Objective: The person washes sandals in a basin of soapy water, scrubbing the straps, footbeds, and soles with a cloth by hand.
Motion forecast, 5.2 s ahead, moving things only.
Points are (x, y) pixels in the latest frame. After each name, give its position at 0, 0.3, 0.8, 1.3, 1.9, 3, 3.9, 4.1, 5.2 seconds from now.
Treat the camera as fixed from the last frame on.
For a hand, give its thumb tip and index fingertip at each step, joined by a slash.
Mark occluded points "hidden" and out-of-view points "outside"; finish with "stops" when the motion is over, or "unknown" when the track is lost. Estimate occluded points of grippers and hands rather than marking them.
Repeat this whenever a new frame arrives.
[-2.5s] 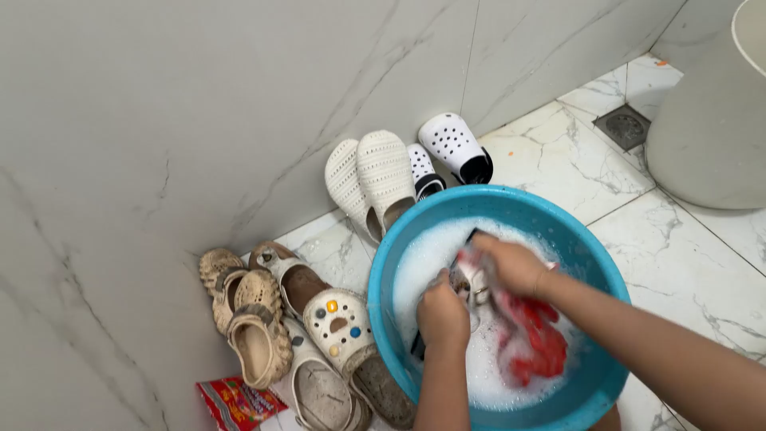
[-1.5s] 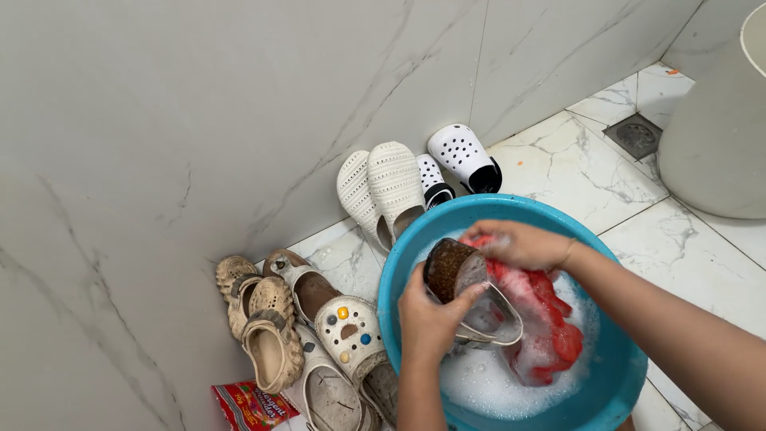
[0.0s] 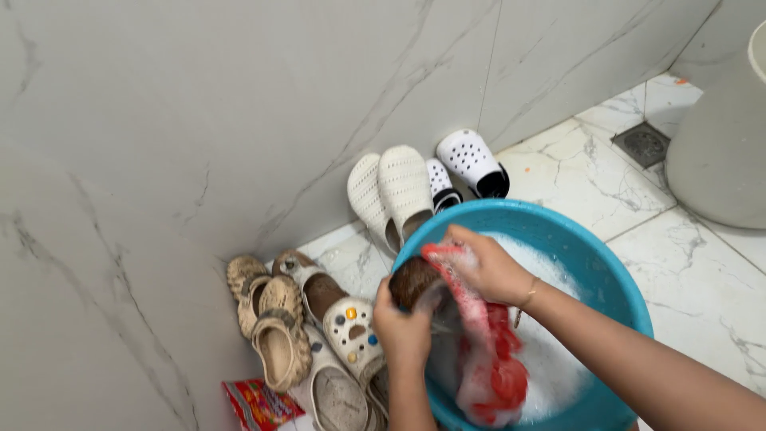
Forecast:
brown sandal with white T-strap: (429, 291) (427, 293) (424, 287) (414, 281) (421, 284) (462, 267) (485, 252) (481, 303) (480, 316)
red cloth: (485, 341) (488, 345) (541, 351) (464, 357) (474, 354) (524, 331) (562, 335) (593, 354) (552, 312)
left hand: (438, 292)/(412, 273) (437, 293)/(413, 276) (398, 280)/(382, 269) (413, 275)/(393, 276) (418, 278)/(398, 275) (410, 298)/(411, 278) (419, 349)/(444, 289) (430, 334)/(476, 314) (446, 300)/(489, 302)
right hand: (444, 272)/(447, 259) (451, 271)/(450, 265) (545, 284)/(549, 270) (438, 296)/(436, 287) (446, 285)/(450, 269) (518, 242)/(507, 236) (530, 271)/(493, 253) (543, 331)/(493, 324) (483, 266)/(471, 262)

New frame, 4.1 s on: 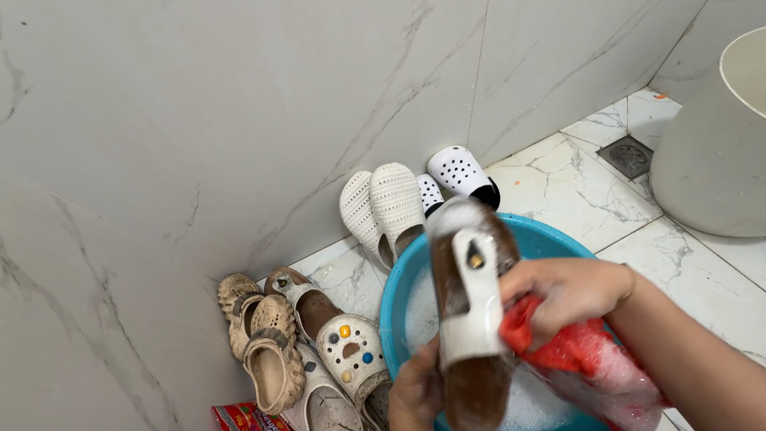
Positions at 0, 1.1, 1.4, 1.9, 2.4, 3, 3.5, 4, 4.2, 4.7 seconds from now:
brown sandal with white T-strap: (474, 311) (474, 324) (472, 326) (479, 322) (475, 325) (477, 326) (495, 338) (494, 332) (498, 333) (481, 328)
red cloth: (580, 359) (543, 319) (552, 331) (545, 314) (556, 337) (559, 333) (557, 310) (566, 338) (552, 328) (562, 357)
left hand: (424, 343)/(470, 322) (440, 309)/(482, 310) (441, 313)/(488, 314) (448, 311)/(496, 315) (446, 315)/(492, 318) (447, 320)/(486, 324) (501, 316)/(485, 296) (505, 338)/(493, 296) (507, 347)/(495, 296) (501, 335)/(493, 296)
right hand: (532, 338)/(484, 331) (474, 275)/(463, 271) (475, 281)/(472, 276) (473, 247)/(470, 245) (485, 292)/(471, 289) (482, 280)/(479, 277) (478, 271)/(469, 265) (479, 279)/(476, 269) (473, 269)/(462, 265) (467, 274)/(462, 266)

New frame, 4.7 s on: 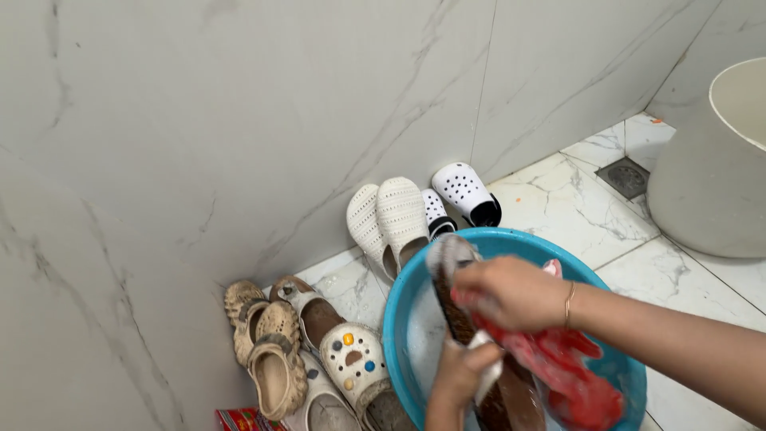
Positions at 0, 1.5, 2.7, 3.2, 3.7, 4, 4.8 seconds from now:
brown sandal with white T-strap: (481, 338) (486, 332) (465, 328) (463, 333) (445, 345) (452, 350) (423, 270)
red cloth: (560, 365) (571, 314) (560, 374) (597, 318) (525, 351) (526, 345) (526, 325)
left hand: (501, 344)/(493, 306) (464, 325)/(466, 306) (447, 326)/(438, 311) (440, 327)/(438, 305) (445, 322)/(439, 301) (438, 314)/(429, 293) (384, 250)/(349, 231)
right hand: (469, 284)/(464, 276) (514, 255)/(501, 239) (483, 301)/(480, 294) (542, 254)/(534, 251) (460, 299)/(466, 289) (472, 287)/(479, 275) (489, 261)/(486, 245)

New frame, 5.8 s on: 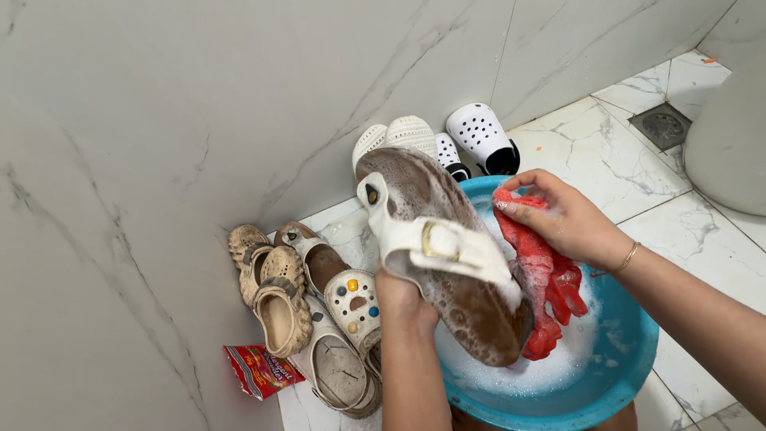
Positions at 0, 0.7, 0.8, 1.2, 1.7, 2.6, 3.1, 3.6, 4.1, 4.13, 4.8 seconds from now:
brown sandal with white T-strap: (440, 249) (445, 232) (447, 231) (445, 231) (441, 236) (430, 237) (449, 242) (445, 242) (436, 254) (438, 257) (420, 247)
red cloth: (541, 273) (572, 269) (589, 271) (590, 281) (605, 299) (554, 314) (552, 313) (568, 352) (588, 333) (594, 327) (519, 328)
left hand: (390, 226)/(409, 211) (418, 223)/(392, 188) (421, 223)/(403, 193) (417, 229)/(403, 212) (429, 226)/(396, 218) (426, 236)/(394, 224) (438, 241)/(413, 219) (423, 237)/(400, 217) (402, 244)/(386, 233) (400, 243)/(384, 231) (416, 249)/(399, 226)
right hand: (508, 208)/(503, 193) (528, 200)/(523, 187) (535, 195)/(528, 187) (532, 222)/(516, 198) (533, 249)/(506, 204) (499, 235)/(513, 212) (487, 242)/(497, 234) (488, 289)/(483, 270) (522, 279)/(506, 268) (528, 268)/(514, 259) (486, 250)/(490, 235)

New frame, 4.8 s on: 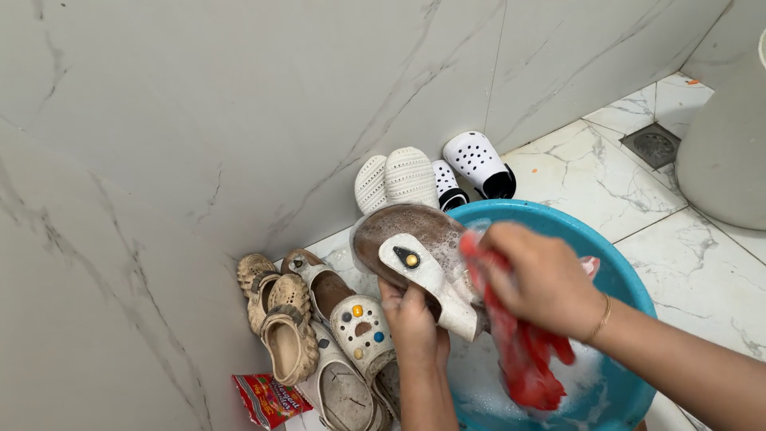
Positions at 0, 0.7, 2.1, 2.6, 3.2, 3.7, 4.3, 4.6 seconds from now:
brown sandal with white T-strap: (425, 266) (417, 281) (446, 267) (448, 265) (405, 257) (325, 213) (345, 234) (346, 232)
red cloth: (523, 341) (560, 299) (558, 312) (555, 310) (560, 306) (570, 317) (572, 319) (568, 326)
left hand: (421, 267)/(404, 246) (375, 268)/(374, 253) (433, 259)/(411, 231) (444, 266)/(426, 239) (408, 261)/(384, 248) (314, 215)/(297, 201) (322, 239)/(310, 236) (324, 271)/(309, 257)
right hand: (488, 266)/(491, 252) (536, 227)/(541, 222) (529, 245)/(524, 231) (528, 242)/(524, 230) (529, 236)/(534, 226) (526, 237)/(535, 237) (523, 255)/(535, 258) (519, 268)/(532, 271)

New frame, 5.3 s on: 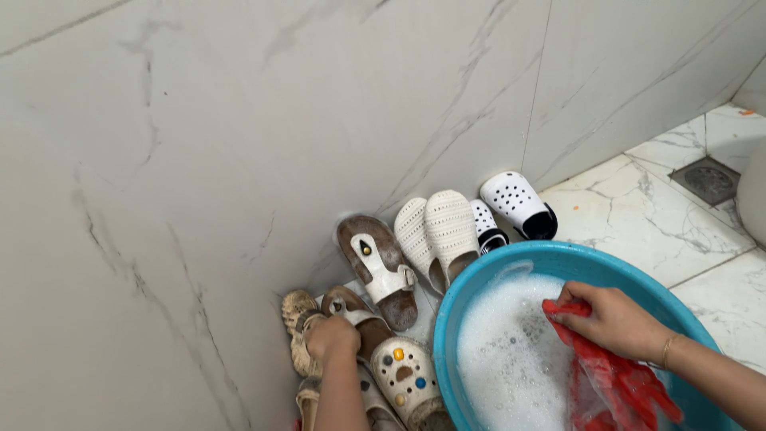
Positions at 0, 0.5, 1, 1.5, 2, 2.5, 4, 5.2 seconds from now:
brown sandal with white T-strap: (358, 320) (323, 313) (316, 299) (488, 286) (510, 350) (519, 328) (514, 296) (531, 301)
red cloth: (610, 377) (610, 376) (607, 380) (616, 390) (610, 388) (608, 401) (564, 387) (592, 386)
left hand: (341, 331)/(339, 332) (334, 332)/(320, 320) (325, 269)/(318, 258) (483, 282)/(477, 269) (515, 338)/(501, 322) (527, 335)/(524, 350) (482, 308)/(510, 283) (490, 312)/(529, 280)
right hand: (550, 315)/(563, 316) (554, 311)/(565, 313) (558, 310)/(562, 312) (568, 333)/(575, 325) (581, 327)/(583, 301) (588, 332)/(582, 314) (515, 329)/(499, 315) (540, 326)/(515, 314)

